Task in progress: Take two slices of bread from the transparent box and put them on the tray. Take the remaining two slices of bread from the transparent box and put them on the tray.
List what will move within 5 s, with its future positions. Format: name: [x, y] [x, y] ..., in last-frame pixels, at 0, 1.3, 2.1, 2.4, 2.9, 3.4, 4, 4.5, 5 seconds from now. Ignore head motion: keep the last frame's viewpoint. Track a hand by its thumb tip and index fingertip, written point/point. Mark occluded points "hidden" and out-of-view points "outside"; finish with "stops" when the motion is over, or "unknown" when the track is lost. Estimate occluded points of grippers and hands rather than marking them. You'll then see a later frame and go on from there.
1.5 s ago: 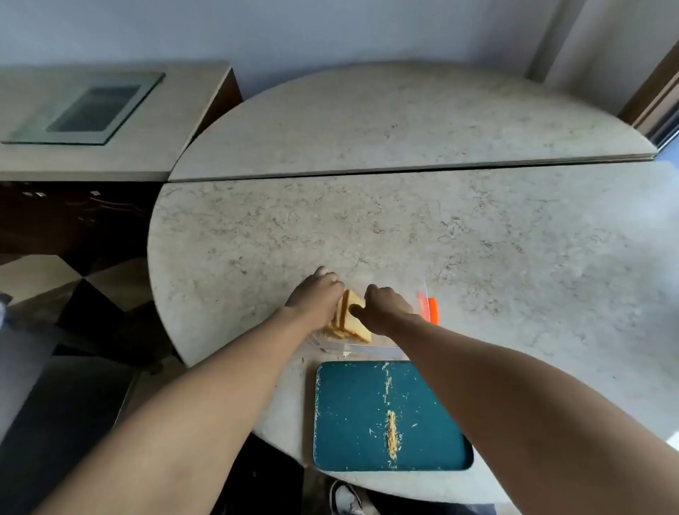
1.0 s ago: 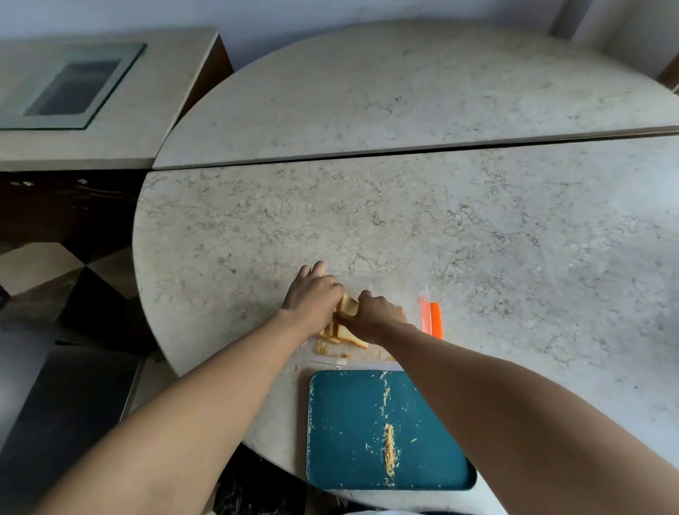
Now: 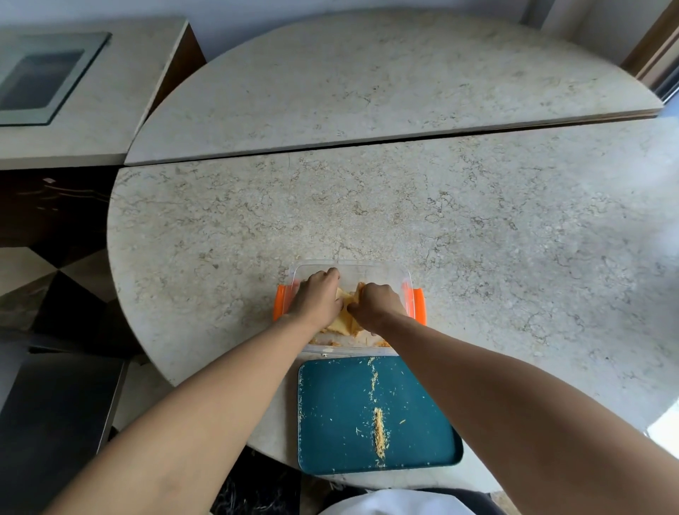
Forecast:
pale bread slice: [337, 319] [325, 388] [336, 385] [334, 386] stops
pale bread slice: [354, 313] [403, 384] [414, 380] [416, 379] [410, 381] [413, 381] [408, 388] stops
browned bread slice: hidden [323, 308] [323, 308] [323, 308] [323, 308] [323, 308] [323, 308] [318, 291] [325, 293]
left hand: [340, 299]/[334, 281] [303, 386]/[291, 361] [325, 380]/[313, 362] [325, 387]/[306, 363] [341, 415]/[357, 383] [342, 416]/[356, 381] [317, 307]/[324, 291] [315, 302]/[326, 289] [317, 302]/[309, 274]
right hand: [355, 305]/[360, 308] [414, 385]/[408, 377] [425, 380]/[427, 373] [429, 382]/[439, 362] [408, 401]/[404, 368] [406, 409]/[396, 371] [345, 321]/[340, 314] [323, 307]/[332, 291] [326, 309]/[338, 287]

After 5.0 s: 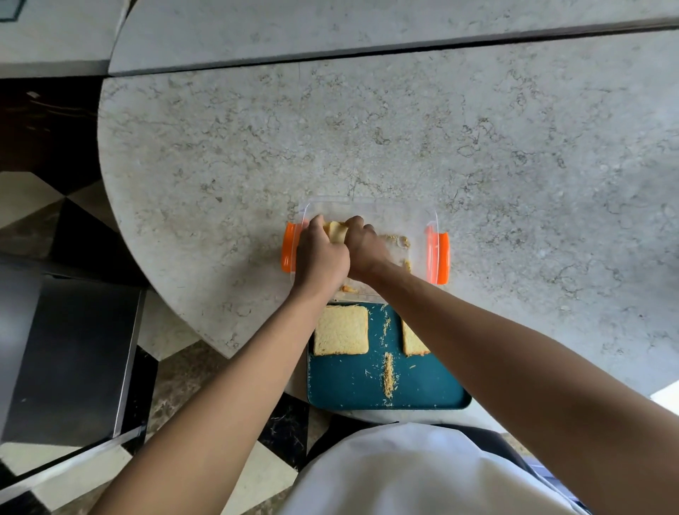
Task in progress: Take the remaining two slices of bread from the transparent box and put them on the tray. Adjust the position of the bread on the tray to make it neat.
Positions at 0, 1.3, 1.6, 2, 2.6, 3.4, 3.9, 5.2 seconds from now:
pale bread slice: hidden [331, 228] [340, 231] [343, 238] [328, 304] [345, 377] [344, 381] [345, 385]
browned bread slice: [337, 235] [360, 245] [366, 245] [372, 245] [418, 330] [429, 382] [430, 392] [430, 392]
left hand: [330, 245]/[320, 213] [346, 234]/[335, 231] [350, 237]/[326, 227] [344, 244]/[344, 238] [308, 318]/[309, 298] [332, 379]/[321, 360] [318, 350]/[308, 330] [320, 369]/[320, 351]
right hand: [338, 252]/[352, 229] [362, 246]/[364, 246] [361, 250]/[369, 255] [369, 245]/[378, 250] [429, 330]/[423, 318] [445, 372]/[456, 352] [395, 348]/[395, 337] [368, 362]/[369, 352]

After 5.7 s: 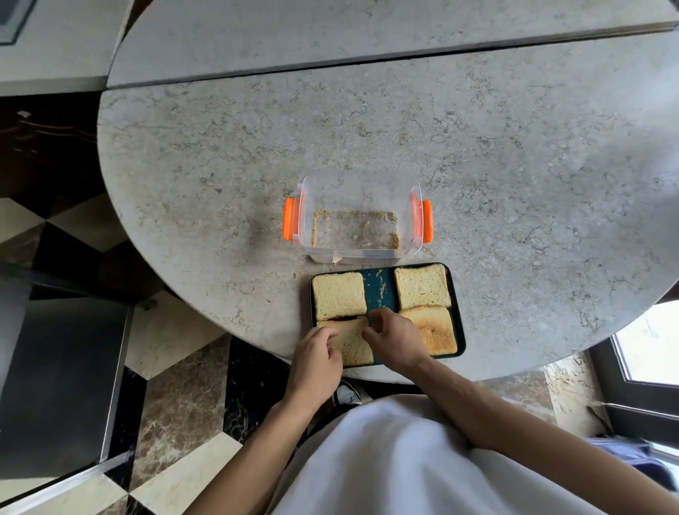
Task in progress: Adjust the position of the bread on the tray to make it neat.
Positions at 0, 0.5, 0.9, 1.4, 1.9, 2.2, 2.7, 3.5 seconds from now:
left hand: [331, 347]/[339, 330] [353, 348]/[361, 333] [383, 315]/[386, 300] [395, 303]/[402, 287] [393, 332]/[403, 320] [397, 331]/[402, 317] [381, 327]/[389, 309] [362, 330]/[357, 295]
right hand: [366, 325]/[371, 315] [400, 328]/[398, 326] [445, 305]/[448, 292] [447, 302]/[444, 290] [456, 319]/[449, 315] [455, 321]/[451, 314] [445, 322]/[445, 302] [390, 321]/[407, 283]

